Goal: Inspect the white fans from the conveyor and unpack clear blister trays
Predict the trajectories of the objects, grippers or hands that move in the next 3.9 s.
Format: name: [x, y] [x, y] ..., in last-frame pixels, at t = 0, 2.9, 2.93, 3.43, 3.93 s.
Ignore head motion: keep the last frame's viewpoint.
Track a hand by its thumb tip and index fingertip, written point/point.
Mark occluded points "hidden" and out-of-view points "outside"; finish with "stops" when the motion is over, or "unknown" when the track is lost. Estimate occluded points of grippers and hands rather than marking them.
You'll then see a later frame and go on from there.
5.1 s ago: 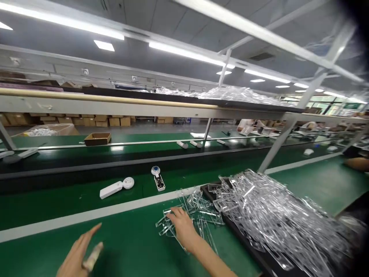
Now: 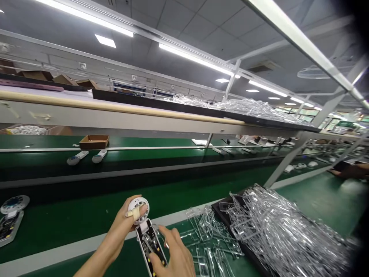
right hand: [157, 257]/[156, 228] outside outside unknown

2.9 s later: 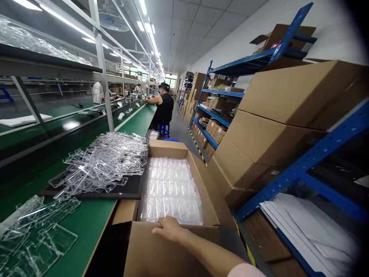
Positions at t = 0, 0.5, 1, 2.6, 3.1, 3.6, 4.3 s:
bunch of bagged clear plastic trays: [171, 216] [171, 216] [173, 215] [167, 200] [174, 203] stops
right hand: [156, 228]/[160, 225] [184, 224]/[184, 221] [187, 221]/[188, 224] [173, 205]/[165, 198] [194, 208]/[198, 201] [196, 209]/[195, 205] [180, 204]/[183, 202]

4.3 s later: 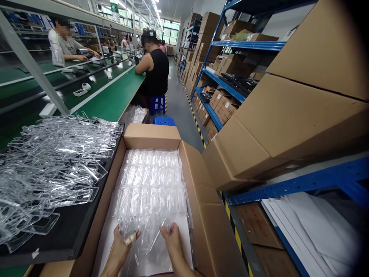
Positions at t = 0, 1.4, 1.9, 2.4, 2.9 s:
bunch of bagged clear plastic trays: [146, 240] outside hidden hidden hidden

